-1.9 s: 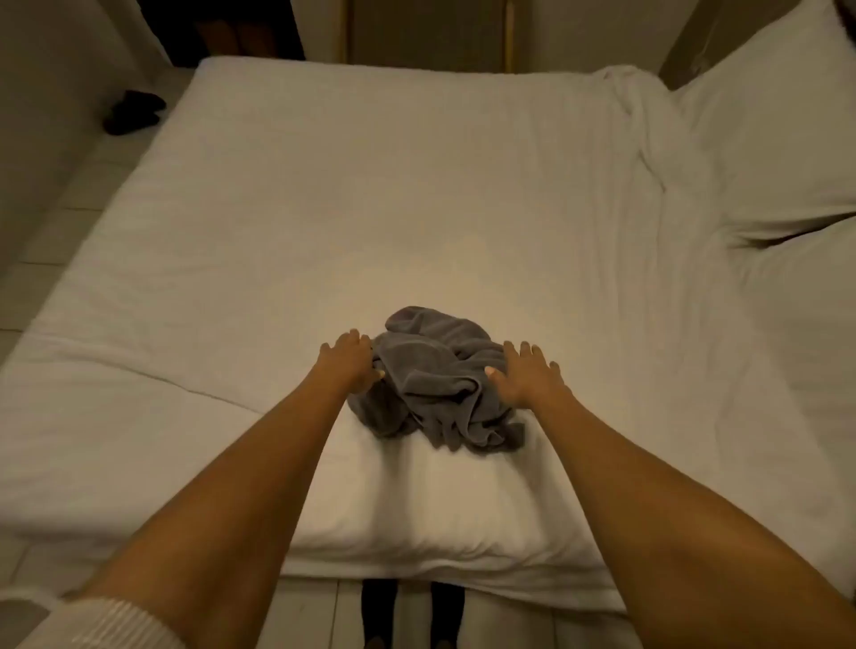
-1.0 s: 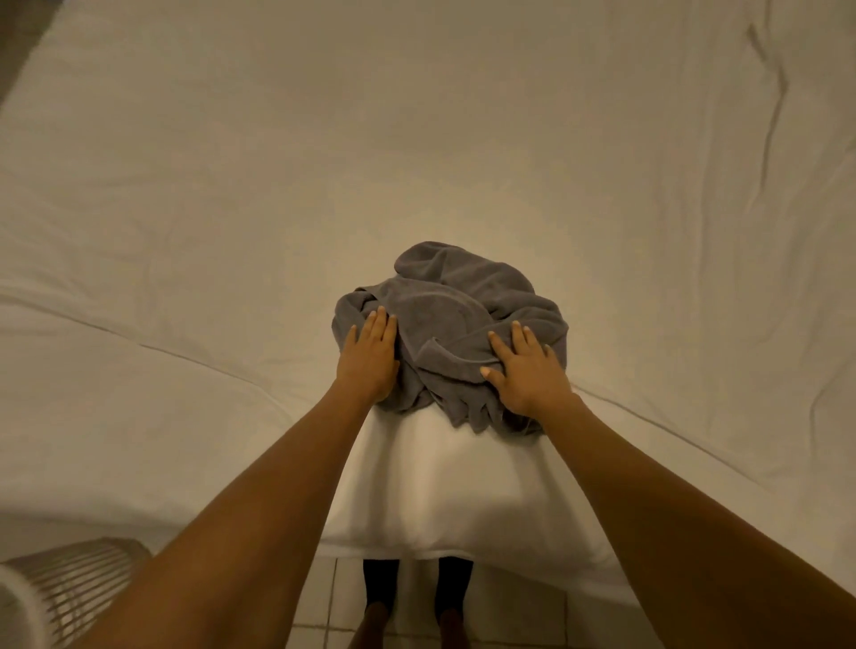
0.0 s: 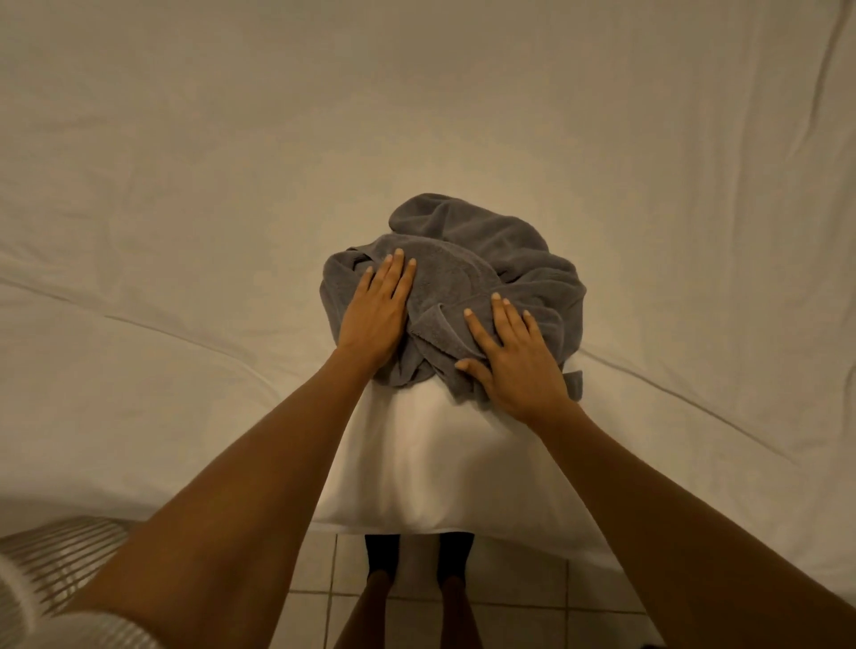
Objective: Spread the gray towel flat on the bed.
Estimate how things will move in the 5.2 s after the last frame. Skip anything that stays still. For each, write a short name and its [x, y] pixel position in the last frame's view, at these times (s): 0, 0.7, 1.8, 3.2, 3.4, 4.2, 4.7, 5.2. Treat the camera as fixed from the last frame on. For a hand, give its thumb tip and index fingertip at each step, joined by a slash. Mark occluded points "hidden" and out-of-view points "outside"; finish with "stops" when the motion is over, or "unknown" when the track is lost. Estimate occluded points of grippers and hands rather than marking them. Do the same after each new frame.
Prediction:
gray towel: [452, 294] [454, 297] [473, 317] [472, 325] [467, 327] [474, 322] [491, 241] hidden
left hand: [418, 305]/[409, 257] [424, 281]/[414, 233] [228, 283]/[205, 229] [238, 260]/[228, 187] [261, 287]/[244, 227] [349, 318]/[332, 275] outside unknown
right hand: [457, 355]/[470, 310] [526, 322]/[531, 276] [761, 338]/[781, 270] [774, 352]/[791, 279] [739, 349]/[763, 275] [633, 372]/[638, 326] outside unknown

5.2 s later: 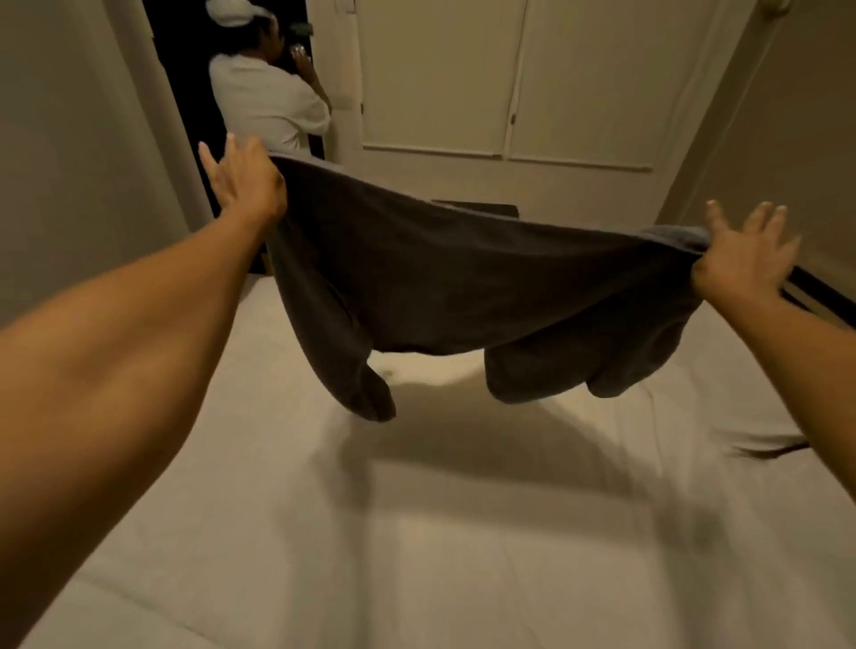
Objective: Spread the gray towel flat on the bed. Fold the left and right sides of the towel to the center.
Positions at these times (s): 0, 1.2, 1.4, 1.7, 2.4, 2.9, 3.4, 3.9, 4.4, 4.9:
gray towel: [475, 288] [443, 524] [443, 523] [439, 520] [442, 538] [441, 580] [417, 577] stops
left hand: [256, 176]/[246, 143] outside/[320, 636] outside/[346, 632] outside/[343, 624] outside outside outside outside/[504, 632] [616, 606]/[603, 569] [635, 569]/[626, 539]
right hand: [706, 265]/[720, 204] outside outside outside outside outside outside outside outside outside

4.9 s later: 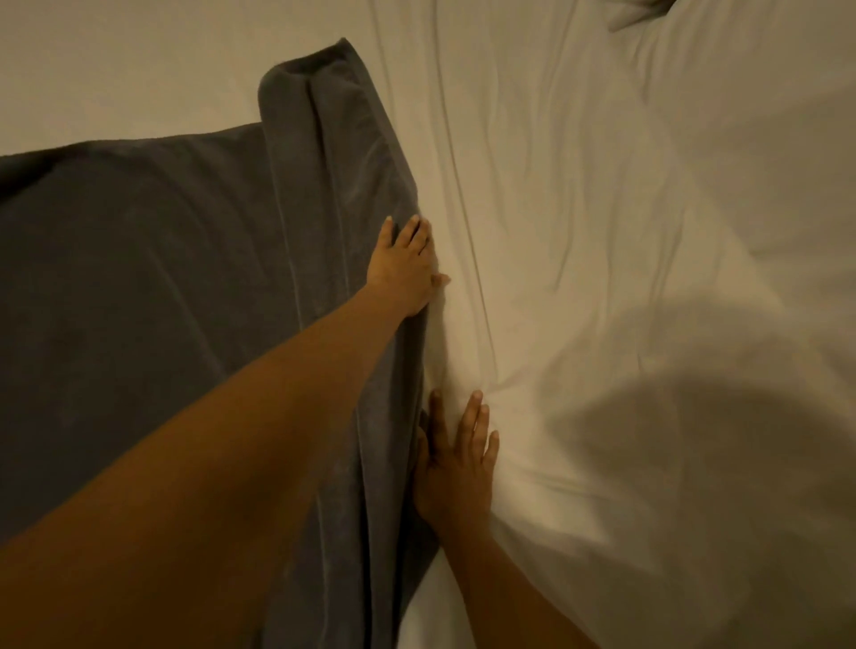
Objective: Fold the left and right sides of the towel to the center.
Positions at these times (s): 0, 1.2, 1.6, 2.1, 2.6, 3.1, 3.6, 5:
gray towel: [147, 361] [186, 376] [271, 380] [361, 362] [208, 388] stops
left hand: [438, 270]/[428, 227] [367, 263]/[394, 241] [426, 238]/[446, 213] [552, 239]/[577, 211] [561, 317]/[552, 264] [506, 356]/[499, 302] [292, 400]/[278, 348] outside
right hand: [422, 435]/[442, 390] [488, 473]/[481, 475] [594, 500]/[594, 490] [731, 530]/[733, 528] [622, 475]/[659, 440] [586, 462]/[628, 425] [416, 472]/[446, 423] outside

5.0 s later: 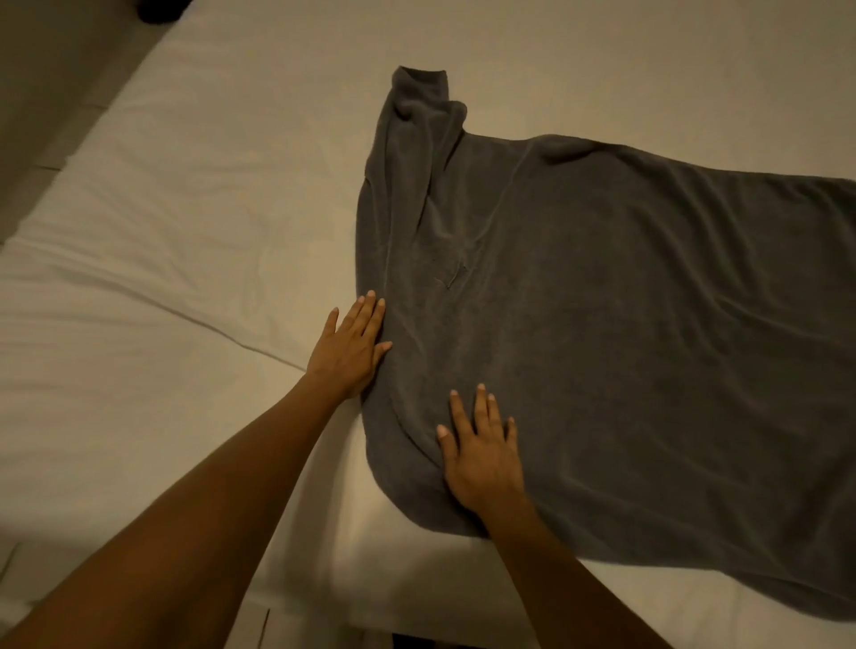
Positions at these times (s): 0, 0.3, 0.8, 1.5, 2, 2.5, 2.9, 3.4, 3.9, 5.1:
gray towel: [642, 355] [642, 355] [642, 355] [603, 344] [648, 329] [650, 321] [650, 321] [635, 325] [617, 337] [444, 347]
left hand: [391, 339]/[380, 297] [368, 342]/[362, 298] [343, 306]/[347, 263] [369, 244]/[376, 204] [469, 165]/[476, 136] [443, 230]/[469, 203] [449, 271]/[473, 237] [429, 251]/[455, 234] [325, 310]/[350, 285] [69, 396]/[105, 360]
right hand: [442, 424]/[457, 384] [387, 441]/[413, 399] [360, 393]/[386, 359] [398, 363]/[421, 344] [558, 323]/[588, 309] [514, 341]/[544, 322] [481, 355]/[511, 315] [480, 330]/[496, 301] [410, 435]/[425, 402] [107, 521]/[176, 471]

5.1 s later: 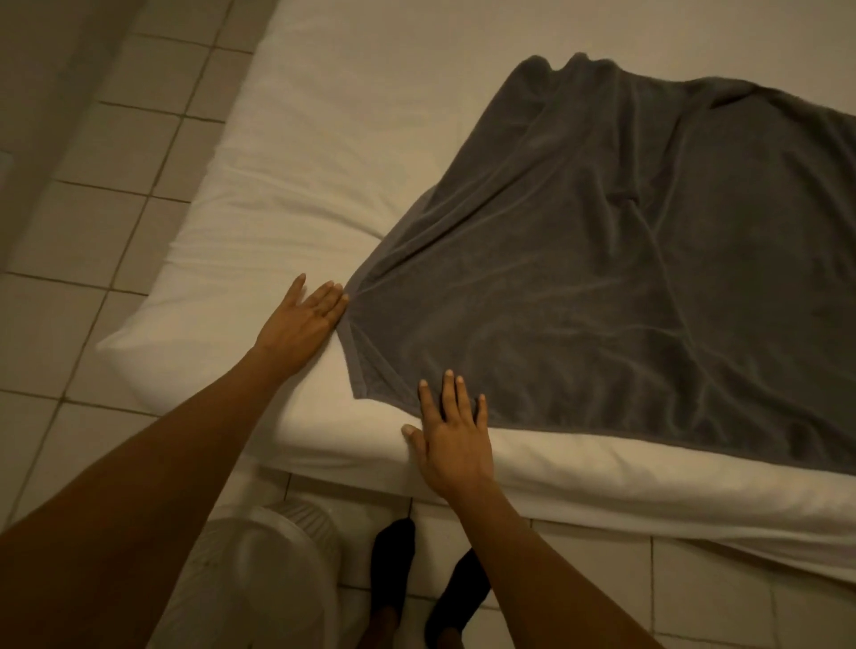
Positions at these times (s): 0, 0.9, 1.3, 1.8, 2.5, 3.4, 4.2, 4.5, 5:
gray towel: [655, 274] [630, 282] [630, 282] [630, 282] [650, 271] [656, 270] [728, 251] [781, 260] [841, 286]
left hand: [325, 316]/[347, 284] [372, 237]/[374, 206] [387, 189]/[398, 160] [431, 156]/[449, 136] [508, 138]/[526, 109] [506, 134]/[515, 131] [544, 50]/[567, 10] [602, 75]/[624, 36] [726, 59]/[752, 17]
right hand: [407, 419]/[425, 383] [432, 310]/[451, 288] [401, 247]/[424, 219] [388, 228]/[442, 226] [446, 240]/[463, 243] [419, 291]/[456, 262] [504, 339]/[515, 344] [632, 321]/[647, 322] [776, 388]/[818, 383]

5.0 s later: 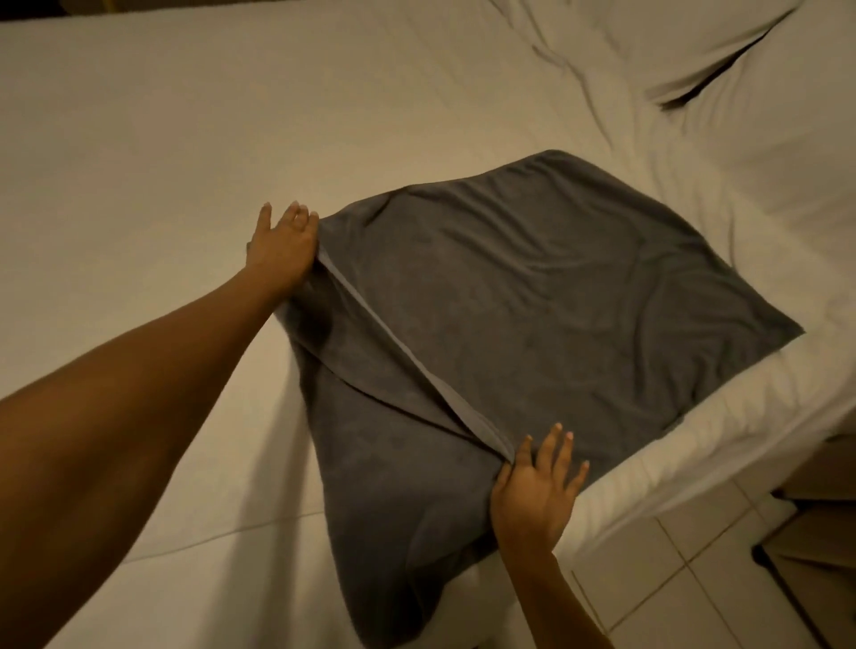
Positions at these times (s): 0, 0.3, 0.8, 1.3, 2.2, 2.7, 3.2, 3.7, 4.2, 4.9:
gray towel: [508, 355] [535, 342] [560, 333] [566, 315] [583, 294] [605, 279] [581, 287] [563, 299] stops
left hand: [310, 251]/[310, 210] [394, 218]/[397, 180] [488, 188]/[499, 137] [545, 171]/[556, 129] [609, 155]/[622, 113] [647, 127]/[654, 99] [635, 185]/[634, 155] [654, 219]/[637, 200] [660, 265]/[640, 245] [659, 376]/[626, 358]
right hand: [505, 480]/[529, 455] [600, 429]/[609, 421] [685, 374]/[690, 364] [714, 347]/[718, 348] [757, 316]/[766, 312] [778, 288]/[782, 287] [748, 292]/[757, 270] [736, 324]/[738, 298] [781, 325]/[774, 314] [792, 357]/[766, 336]

